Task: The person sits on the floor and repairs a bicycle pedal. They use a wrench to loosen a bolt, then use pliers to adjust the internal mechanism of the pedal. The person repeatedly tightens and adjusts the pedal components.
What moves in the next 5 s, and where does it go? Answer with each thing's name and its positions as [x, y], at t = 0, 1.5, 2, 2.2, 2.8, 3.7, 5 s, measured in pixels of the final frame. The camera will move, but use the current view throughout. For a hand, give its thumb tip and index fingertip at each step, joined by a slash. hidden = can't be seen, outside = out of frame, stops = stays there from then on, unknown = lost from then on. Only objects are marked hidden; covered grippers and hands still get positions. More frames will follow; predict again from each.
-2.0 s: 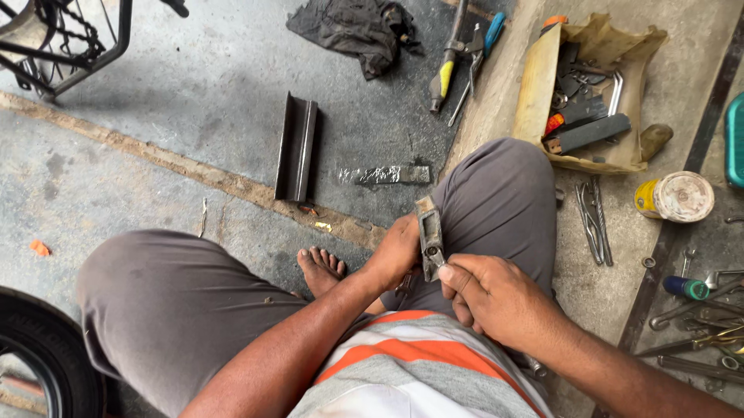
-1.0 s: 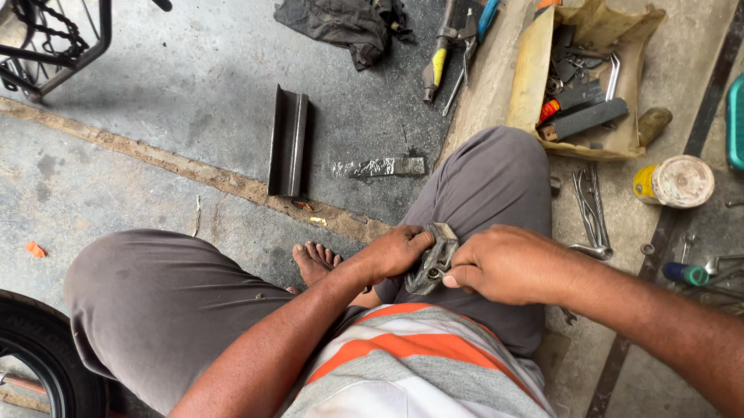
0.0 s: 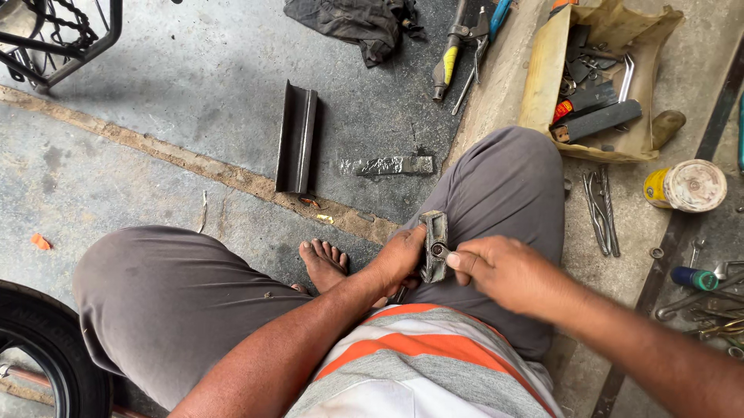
long offset ring wrench: [500, 275] [507, 257] [495, 279] [501, 268] [500, 267] [508, 262] [498, 273]

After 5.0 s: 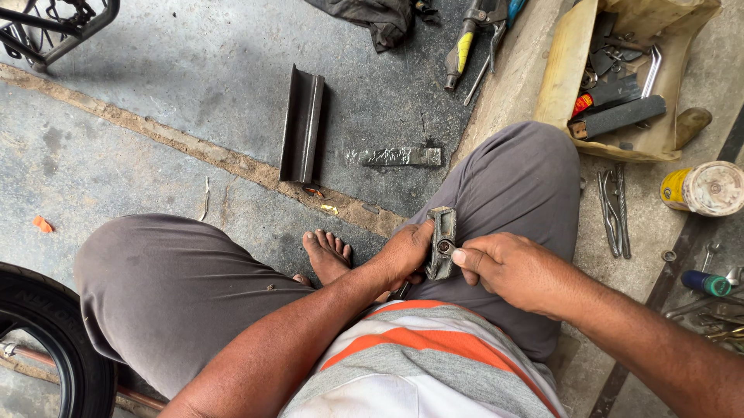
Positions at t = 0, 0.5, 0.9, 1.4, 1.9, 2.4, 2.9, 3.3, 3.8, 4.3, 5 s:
grey metal bicycle pedal: [442, 244] [443, 245] [441, 244] [439, 243] [442, 247] [436, 229] [437, 231] [444, 237] [435, 224] [323, 204] [290, 226]
long offset ring wrench: [506, 275] [513, 259] [505, 272] [499, 283] [514, 265] [606, 212] [602, 261] [593, 277] hidden hidden hidden
small open-end wrench: [403, 289] [403, 289] [403, 289] [404, 290] [401, 290] [412, 282] [416, 285] [416, 284] [414, 281] [346, 268] [314, 285]
left hand: [431, 219]/[440, 246] [434, 221]/[438, 248] [430, 219]/[439, 245] [427, 219]/[440, 246] [432, 222]/[438, 249] [437, 198]/[436, 229] [445, 200]/[443, 233] [443, 208]/[444, 233] [436, 195]/[438, 227] [319, 193]/[340, 204] [289, 222]/[298, 225]
right hand: [451, 254]/[477, 280] [455, 258]/[482, 271] [450, 255]/[476, 282] [450, 252]/[466, 286] [460, 259]/[475, 268] [593, 192]/[583, 210] [589, 244]/[592, 242] [576, 244]/[585, 239] [498, 219]/[512, 184] [316, 228]/[283, 176] [284, 244]/[254, 203]

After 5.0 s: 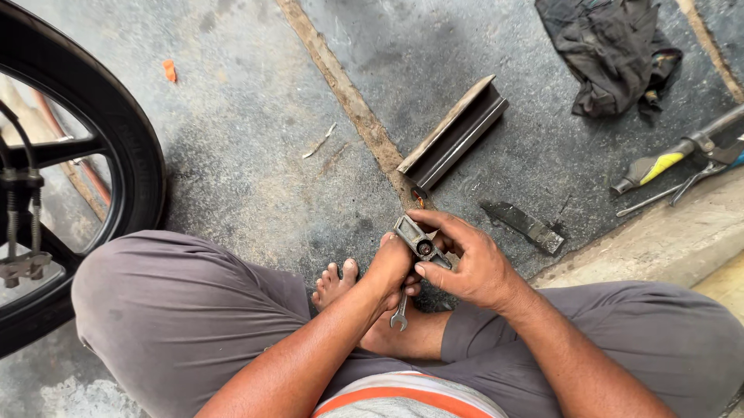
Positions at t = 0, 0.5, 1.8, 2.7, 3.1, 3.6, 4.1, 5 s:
grey metal bicycle pedal: [423, 246] [421, 246] [518, 250] [521, 249] [513, 253] [527, 267] [523, 266] [529, 266]
small open-end wrench: [401, 307] [406, 296] [495, 307] [492, 299] [489, 305] [485, 311] [477, 313] [467, 313]
left hand: [413, 233]/[419, 241] [415, 227]/[433, 231] [536, 228]/[542, 252] [537, 222]/[540, 251] [516, 234]/[531, 247] [526, 241]/[538, 257] [521, 244]/[521, 269] [509, 249]/[512, 268]
right hand: [421, 270]/[415, 211] [423, 275]/[415, 216] outside outside [672, 407]/[698, 412] outside [638, 415]/outside [624, 410]/[664, 412]

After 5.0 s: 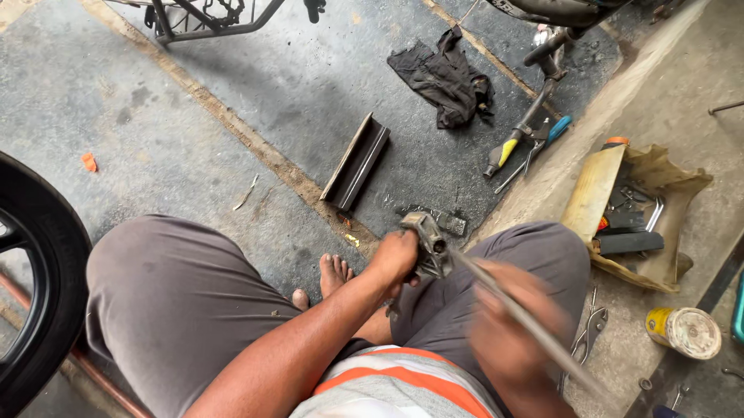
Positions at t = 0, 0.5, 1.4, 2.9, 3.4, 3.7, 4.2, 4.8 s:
grey metal bicycle pedal: [430, 244] [428, 252] [426, 249] [434, 252] [442, 247] [431, 254] [422, 245] [438, 289]
long offset ring wrench: [566, 371] [566, 371] [566, 371] [566, 371] [566, 371] [566, 371] [566, 371] [590, 352]
small open-end wrench: [395, 302] [394, 303] [393, 305] [393, 304] [398, 299] [390, 306] [381, 292] hidden
steel rod chisel: [537, 331] [520, 294] [567, 285] [544, 341] [508, 341] [577, 353] [638, 352] [627, 365]
left hand: [411, 235]/[419, 251] [411, 232]/[417, 248] [408, 246]/[418, 264] [424, 242]/[428, 258] [432, 240]/[439, 260] [427, 240]/[435, 258] [420, 234]/[418, 252] [441, 267]/[452, 275]
right hand: [474, 282]/[495, 272] [481, 268]/[491, 255] [511, 272]/[516, 264] [528, 315]/[544, 314] [473, 293]/[487, 287] [495, 294]/[514, 286] [614, 357]/[627, 363] [584, 346]/[595, 344]

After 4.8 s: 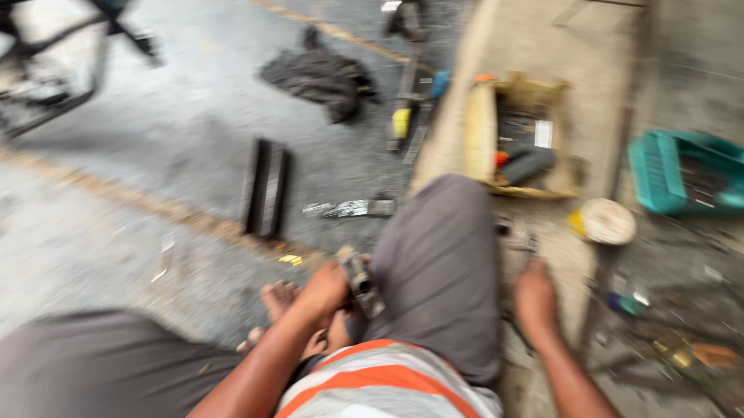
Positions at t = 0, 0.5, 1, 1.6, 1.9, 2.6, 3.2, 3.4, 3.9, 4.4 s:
grey metal bicycle pedal: [362, 282] [372, 268] [394, 257] [379, 262] [362, 265] [337, 261] [341, 265] [347, 281] [368, 320] [381, 336]
long offset ring wrench: [529, 273] [405, 298] [430, 273] [422, 287] [414, 291] [392, 304] [382, 329] [394, 318] [412, 289] [407, 274]
small open-end wrench: hidden hidden hidden hidden hidden [327, 317] [330, 318] [319, 338] hidden hidden
steel rod chisel: [528, 284] [494, 316] stops
left hand: [356, 260]/[371, 262] [356, 256]/[370, 270] [363, 295]/[366, 267] [344, 290]/[339, 245] [338, 258]/[347, 252] [319, 243]/[330, 253] [324, 244]/[340, 259] [340, 261]/[349, 279] [373, 297]/[381, 313] [390, 315]/[397, 329]
right hand: [523, 269]/[531, 263] [368, 298]/[372, 248] [401, 257]/[397, 245] [384, 270]/[386, 255] [352, 289]/[374, 271] [356, 284]/[359, 268] [342, 302]/[345, 318] [348, 311]/[358, 324] [359, 322]/[372, 317] [357, 336]/[371, 325]

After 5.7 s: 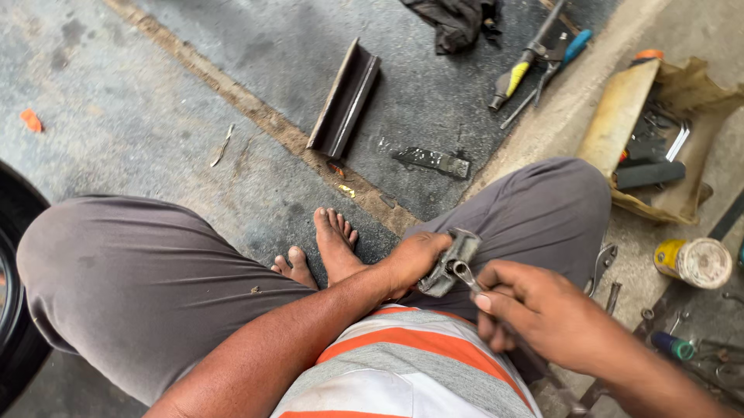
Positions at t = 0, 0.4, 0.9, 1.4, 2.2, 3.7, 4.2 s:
long offset ring wrench: [517, 339] [494, 338] [521, 306] [556, 281] [543, 232] [551, 278] [549, 246]
left hand: [449, 241]/[456, 258] [439, 228]/[448, 244] [448, 250]/[456, 268] [455, 255]/[459, 274] stops
right hand: [473, 296]/[472, 302] [458, 286]/[457, 295] [465, 285]/[473, 290] [468, 287]/[477, 281] [468, 283]/[485, 265] [464, 285]/[489, 288] [465, 282]/[486, 276]

